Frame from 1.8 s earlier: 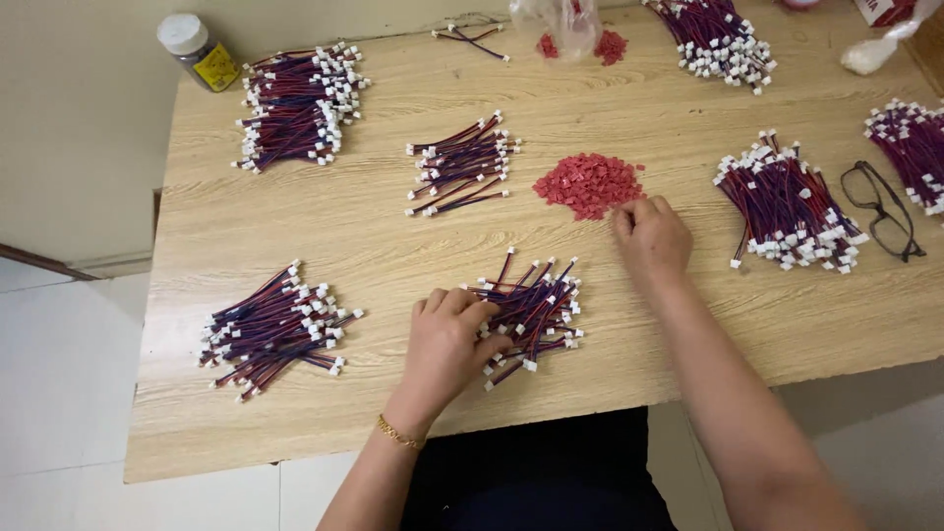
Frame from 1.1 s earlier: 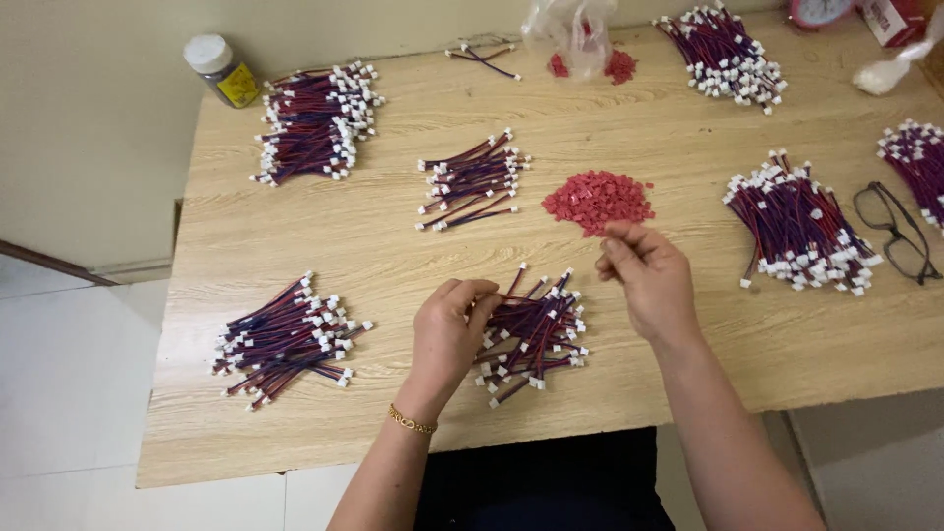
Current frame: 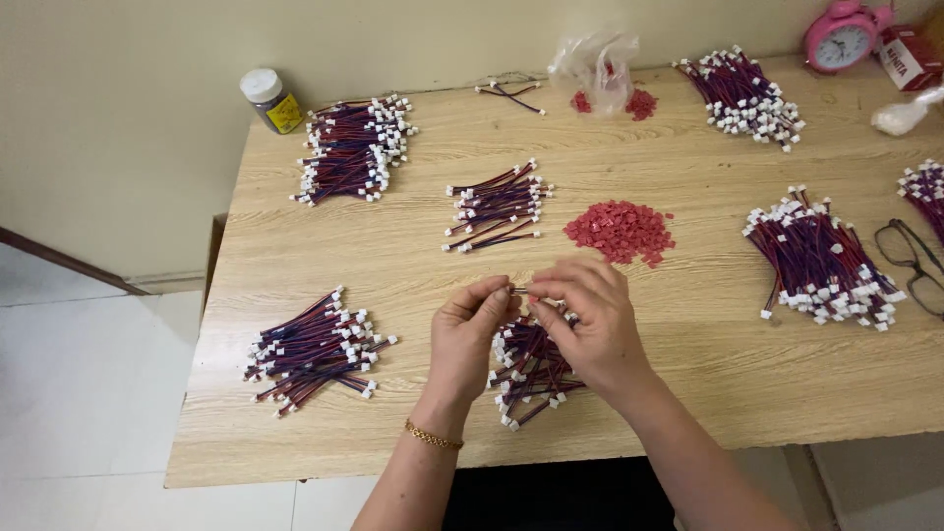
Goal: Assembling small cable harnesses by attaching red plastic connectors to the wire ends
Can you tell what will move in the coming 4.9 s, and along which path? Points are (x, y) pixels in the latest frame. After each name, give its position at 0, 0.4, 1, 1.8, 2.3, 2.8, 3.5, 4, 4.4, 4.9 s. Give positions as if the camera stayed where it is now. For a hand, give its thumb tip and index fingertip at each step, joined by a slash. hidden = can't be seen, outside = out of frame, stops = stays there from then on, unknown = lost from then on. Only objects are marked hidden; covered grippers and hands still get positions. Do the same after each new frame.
red and blue wire with white plugs: (534, 294) (533, 306) (538, 312) (541, 313) (513, 231) (511, 235) hidden hidden hidden hidden
red and blue wire with white plugs: hidden hidden hidden hidden hidden hidden (555, 312) (538, 310) (535, 307) (547, 307)
left hand: (504, 294)/(506, 282) (509, 301)/(504, 286) (518, 308)/(512, 290) (529, 317)/(532, 300) (478, 237)/(477, 226) (540, 362)/(526, 340) (519, 334)/(516, 330) (537, 321)/(534, 312) (510, 316)/(520, 309) (517, 316)/(515, 298)
right hand: (528, 299)/(527, 285) (523, 305)/(517, 294) (528, 313)/(521, 300) (532, 320)/(533, 314) (646, 267)/(660, 263) (657, 255)/(668, 259) (598, 302)/(600, 297) (544, 305)/(545, 300) (550, 305)/(546, 298) (528, 312)/(524, 303)

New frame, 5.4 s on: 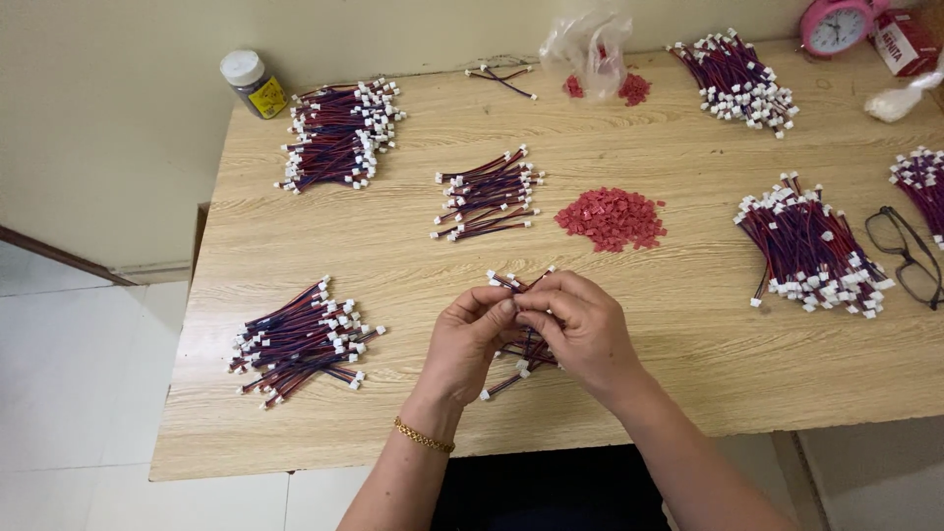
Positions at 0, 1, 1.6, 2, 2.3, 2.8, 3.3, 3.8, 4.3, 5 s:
red and blue wire with white plugs: (528, 301) (543, 303) (541, 302) (541, 302) (542, 296) (496, 218) hidden hidden hidden hidden
red and blue wire with white plugs: hidden hidden hidden hidden hidden hidden hidden hidden (506, 319) (501, 279)
left hand: (510, 303)/(510, 294) (512, 314)/(507, 294) (512, 317)/(512, 301) (523, 319)/(521, 303) (526, 310)/(524, 292) (460, 227)/(459, 215) (534, 339)/(514, 332) (523, 347)/(507, 336) (482, 345)/(473, 331) (464, 304)/(458, 297)
right hand: (520, 309)/(515, 299) (525, 322)/(521, 313) (516, 323)/(514, 317) (526, 318)/(521, 315) (523, 315)/(520, 306) (621, 258)/(631, 243) (623, 265)/(633, 257) (642, 263)/(643, 258) (646, 267)/(644, 265) (573, 283)/(576, 256)

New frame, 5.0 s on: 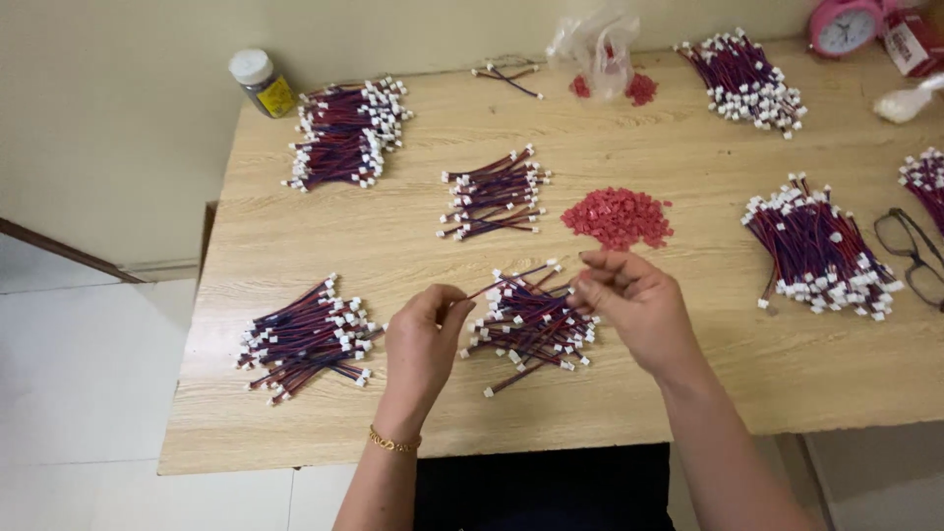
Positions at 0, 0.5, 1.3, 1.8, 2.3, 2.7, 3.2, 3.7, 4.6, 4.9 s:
red and blue wire with white plugs: (507, 280) (528, 285) (526, 296) (532, 311) (534, 241) (502, 225) hidden hidden hidden hidden
left hand: (471, 305)/(464, 298) (501, 289)/(505, 274) (513, 299)/(509, 279) (526, 321)/(522, 292) (494, 252)/(485, 232) (467, 245)/(461, 219) (502, 318)/(498, 298) (501, 330)/(482, 307) (514, 301)/(511, 293) (513, 311)/(514, 297)
right hand: (579, 285)/(583, 258) (522, 289)/(518, 275) (519, 305)/(513, 292) (527, 324)/(521, 317) (598, 268)/(593, 249) (604, 264)/(604, 248) (603, 265)/(607, 256) (632, 251)/(632, 247) (574, 282)/(580, 256) (562, 284)/(564, 266)

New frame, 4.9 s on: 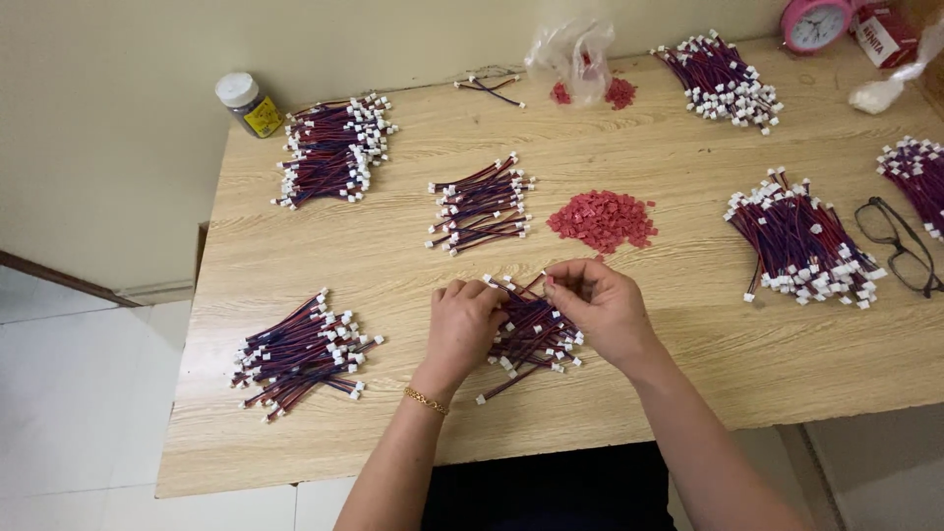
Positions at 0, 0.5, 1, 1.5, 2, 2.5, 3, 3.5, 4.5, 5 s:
red and blue wire with white plugs: (522, 288) (524, 282) (522, 291) (520, 295) (521, 298) (516, 295) (494, 227) hidden hidden hidden
red and blue wire with white plugs: hidden hidden hidden hidden hidden (588, 360) (625, 247) (565, 262) (581, 290) (525, 271)
left hand: (503, 319)/(503, 304) (510, 293)/(514, 281) (500, 289)/(500, 276) (499, 294)/(496, 278) (502, 294)/(498, 272) (514, 297)/(513, 276) (476, 241)/(473, 225) (578, 263)/(566, 221) (543, 314)/(543, 302) (484, 300)/(489, 290)
right hand: (547, 290)/(548, 272) (526, 290)/(525, 278) (513, 295)/(509, 282) (509, 298)/(503, 288) (508, 300)/(501, 290) (511, 302)/(513, 293) (619, 246)/(611, 229) (568, 269)/(558, 253) (624, 232)/(623, 217) (593, 272)/(602, 261)

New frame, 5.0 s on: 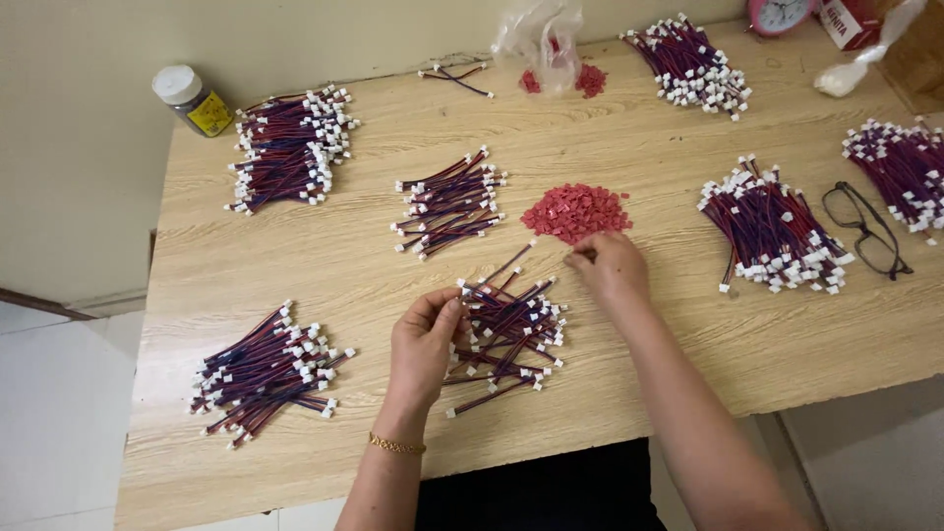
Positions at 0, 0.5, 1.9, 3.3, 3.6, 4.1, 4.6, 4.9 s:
red and blue wire with white plugs: (497, 271) (501, 271) (517, 292) (501, 322) (458, 230) hidden hidden hidden
left hand: (455, 304)/(460, 294) (463, 306)/(464, 296) (481, 310)/(468, 287) (489, 356)/(491, 316) (417, 246)/(415, 235) (466, 296)/(462, 283) (480, 339)/(469, 323) (492, 338)/(482, 321)
right hand: (568, 266)/(576, 255) (604, 250)/(602, 249) (494, 316)/(490, 307) (485, 354)/(485, 346) (565, 282)/(567, 268) (565, 273)/(565, 264) (569, 276)/(569, 266) (574, 261)/(576, 260)

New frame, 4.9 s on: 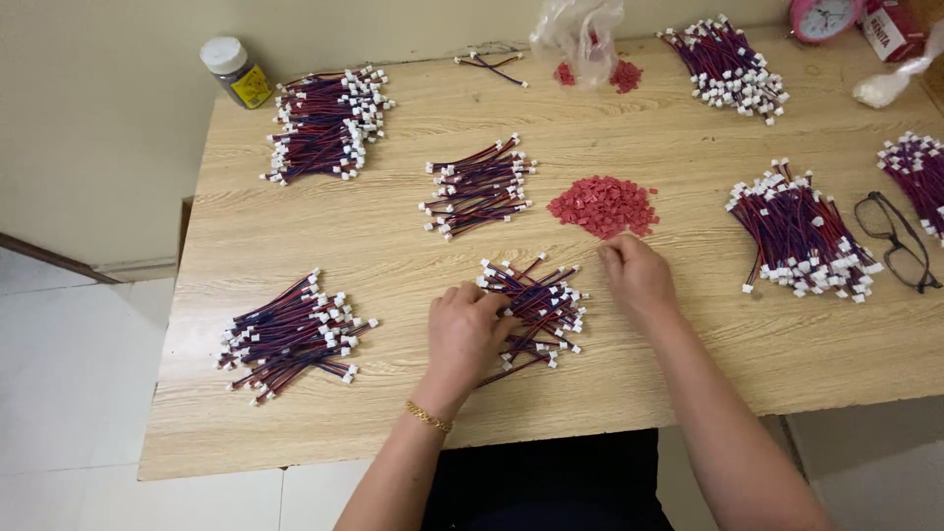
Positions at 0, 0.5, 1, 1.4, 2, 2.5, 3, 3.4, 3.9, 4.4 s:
red and blue wire with white plugs: hidden (548, 284) (533, 278) (534, 288) (528, 291) (529, 300) (530, 291) (490, 199) hidden hidden
left hand: (514, 323)/(506, 306) (510, 303)/(507, 295) (507, 281)/(507, 269) (510, 287)/(503, 268) (505, 293)/(498, 273) (518, 304)/(510, 270) (516, 307)/(519, 281) (459, 201)/(459, 189) (475, 282)/(480, 271) (503, 326)/(496, 312)
right hand: (601, 254)/(602, 254) (592, 265)/(593, 255) (540, 279)/(536, 264) (522, 290)/(521, 279) (514, 296)/(512, 281) (519, 304)/(513, 295) (516, 299)/(516, 297) (605, 250)/(614, 234) (621, 253)/(624, 240) (604, 242)/(612, 237)

